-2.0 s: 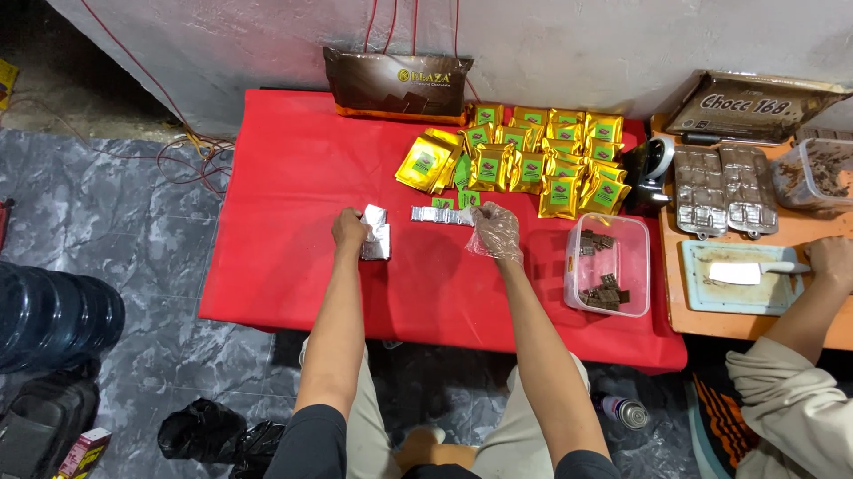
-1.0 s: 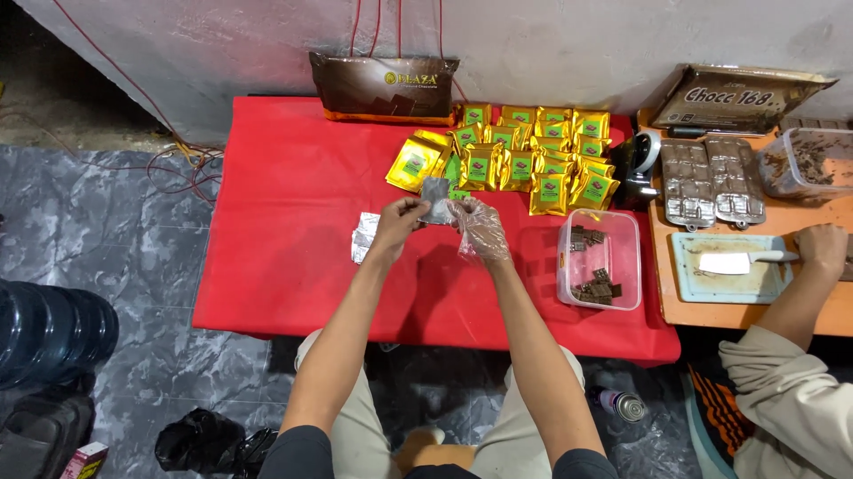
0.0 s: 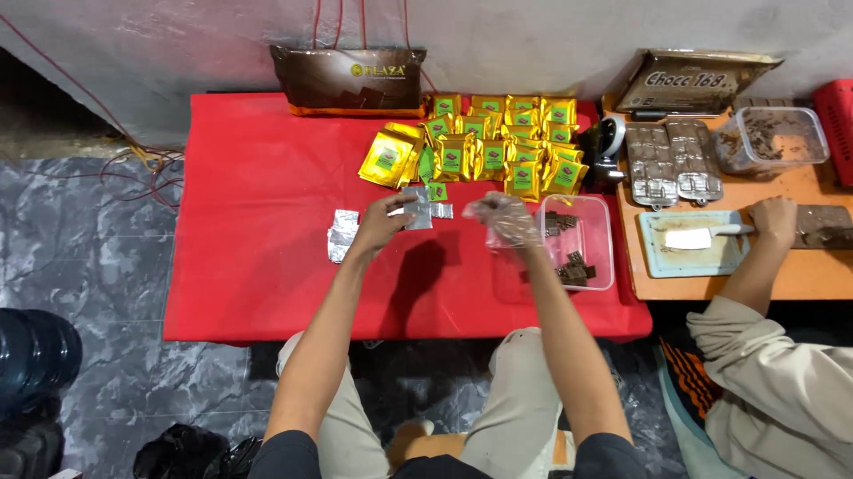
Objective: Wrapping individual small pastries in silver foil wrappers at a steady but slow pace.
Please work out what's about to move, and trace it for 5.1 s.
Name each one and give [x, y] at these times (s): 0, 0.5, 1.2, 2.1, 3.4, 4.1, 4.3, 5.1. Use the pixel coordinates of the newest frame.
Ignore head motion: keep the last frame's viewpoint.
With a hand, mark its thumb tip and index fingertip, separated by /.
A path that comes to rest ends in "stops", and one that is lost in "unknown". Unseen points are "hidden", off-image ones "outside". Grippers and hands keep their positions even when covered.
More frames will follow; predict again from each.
right hand: [469, 206]/[469, 207] [574, 271]/[578, 271] [575, 267]/[578, 266] [432, 205]/[437, 205] [426, 208]/[432, 215] [421, 204]/[425, 204] [424, 202]/[426, 198] [419, 201]/[420, 210]

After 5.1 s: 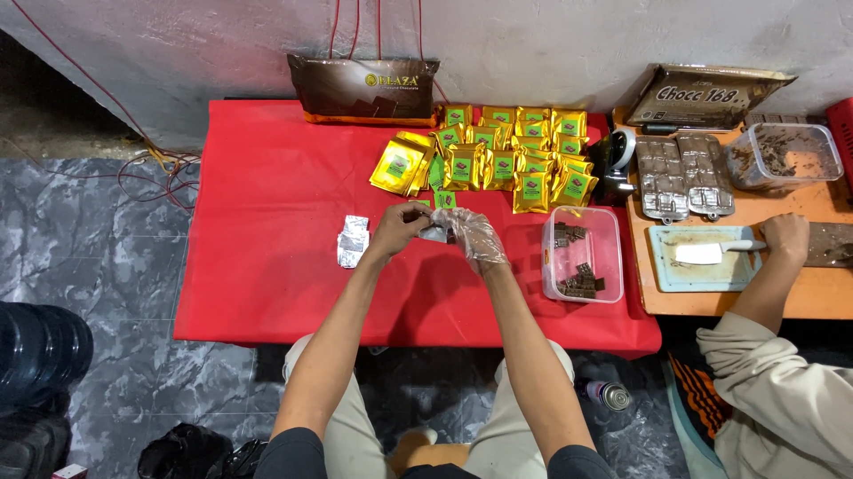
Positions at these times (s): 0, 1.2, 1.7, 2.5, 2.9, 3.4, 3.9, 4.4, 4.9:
right hand: [430, 209]/[430, 218] [437, 212]/[439, 221] [437, 211]/[441, 222] [430, 213]/[434, 220] [430, 211]/[433, 220] [433, 213]/[436, 221] [439, 209]/[437, 221] [457, 203]/[452, 218] [437, 213]/[442, 219]

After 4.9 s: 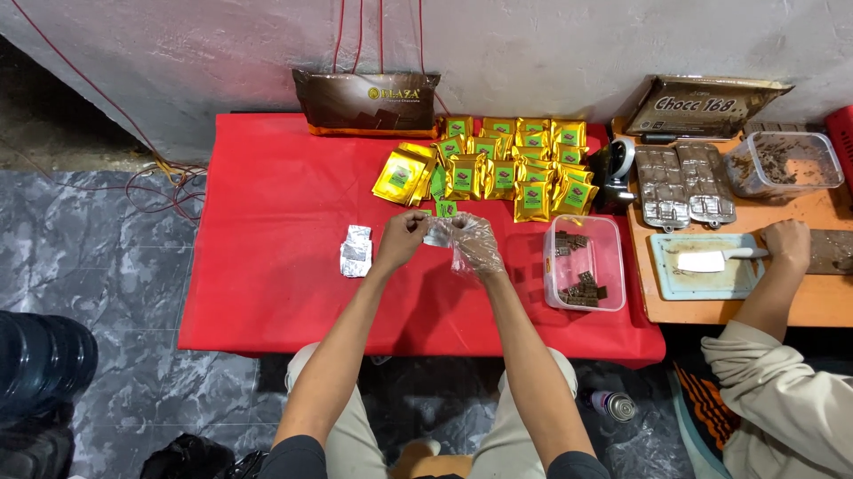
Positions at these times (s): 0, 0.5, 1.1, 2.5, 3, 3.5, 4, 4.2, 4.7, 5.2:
left hand: [428, 223]/[432, 219] [434, 223]/[432, 217] [430, 221]/[430, 216] [434, 223]/[433, 218] [435, 226]/[433, 221] [430, 233]/[428, 230] [429, 217]/[430, 226] [424, 213]/[431, 211] [421, 215]/[433, 221] [408, 209]/[421, 219]
right hand: [438, 222]/[443, 228] [440, 219]/[440, 226] [445, 219]/[445, 225] [441, 219]/[439, 225] [449, 214]/[446, 225] [429, 229]/[434, 233] [429, 237]/[433, 240] [435, 218]/[438, 225] [428, 223]/[430, 226] [447, 213]/[445, 220]

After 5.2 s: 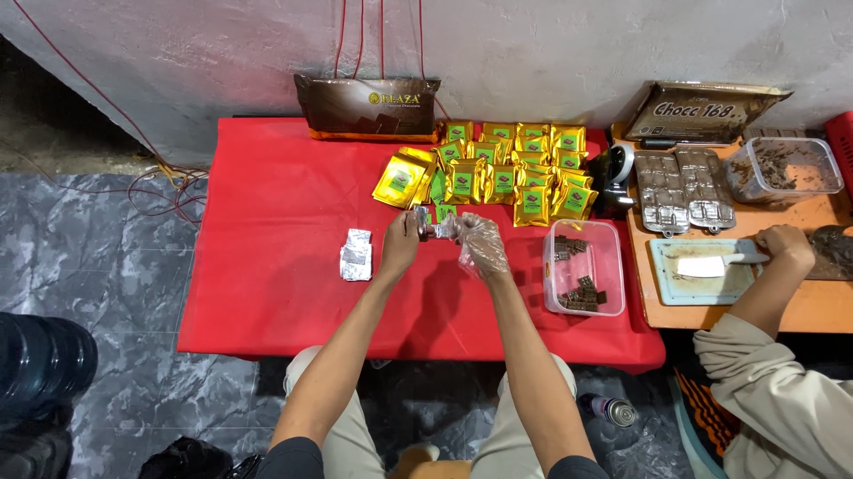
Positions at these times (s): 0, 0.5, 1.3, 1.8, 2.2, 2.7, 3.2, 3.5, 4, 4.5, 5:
left hand: [409, 213]/[421, 223] [430, 225]/[436, 229] [440, 224]/[439, 221] [439, 223]/[438, 220] [448, 233]/[448, 227] [449, 230]/[449, 225] [431, 221]/[432, 219] [430, 224]/[430, 219] [435, 227]/[435, 222] [437, 231]/[437, 227] [443, 238]/[443, 232]
right hand: [447, 217]/[445, 224] [437, 219]/[436, 227] [439, 213]/[448, 231] [450, 206]/[448, 215] [442, 222]/[440, 224] [452, 222]/[445, 217] [478, 200]/[477, 216] [440, 212]/[444, 223] [437, 219]/[439, 228] [436, 216]/[440, 225] [449, 214]/[449, 228]

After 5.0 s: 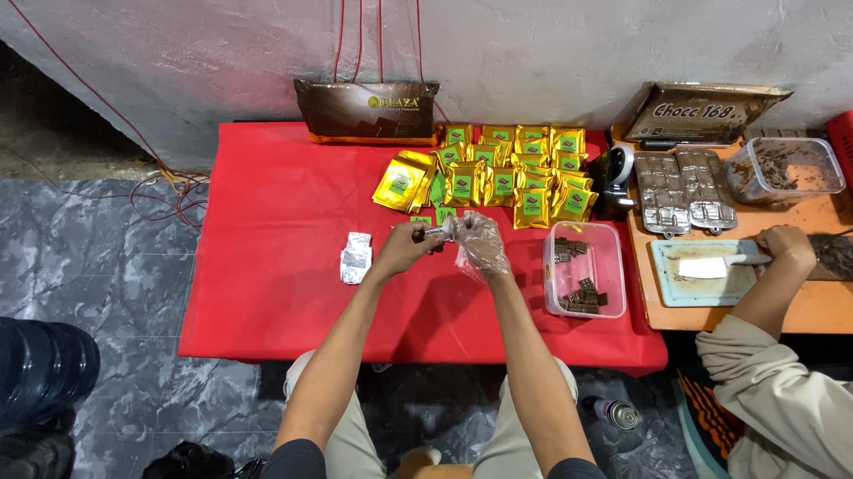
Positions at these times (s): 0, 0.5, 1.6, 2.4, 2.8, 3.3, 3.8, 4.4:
left hand: [442, 240]/[442, 235] [434, 240]/[437, 233] [428, 215]/[427, 213] [427, 218]/[429, 217] [417, 215]/[423, 213] [428, 222]/[429, 218] [422, 219]/[426, 223] [431, 226]/[434, 224]
right hand: [448, 217]/[448, 230] [430, 227]/[434, 236] [438, 214]/[435, 225] [446, 214]/[447, 225] stops

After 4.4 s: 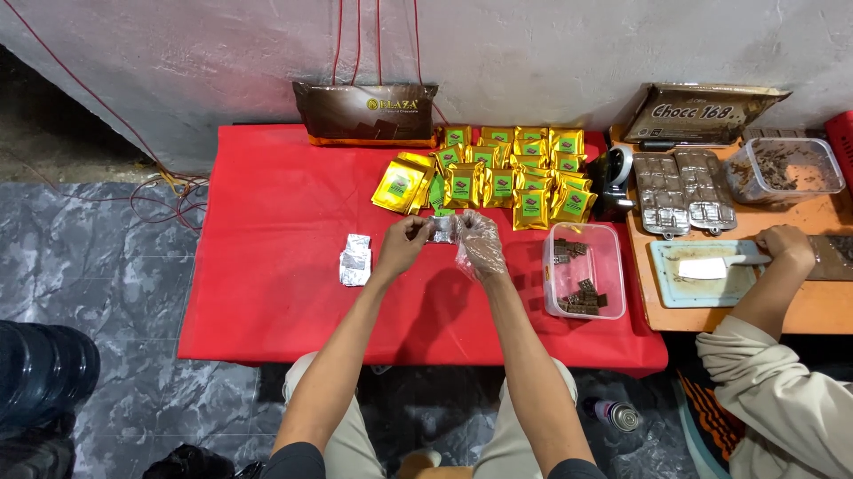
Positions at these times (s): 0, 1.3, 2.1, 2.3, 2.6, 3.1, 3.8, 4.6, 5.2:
left hand: [430, 228]/[433, 226] [424, 229]/[427, 232] [421, 221]/[426, 225] [416, 218]/[422, 222] [429, 229]/[431, 230] [427, 233]/[430, 234] [426, 228]/[428, 230] stops

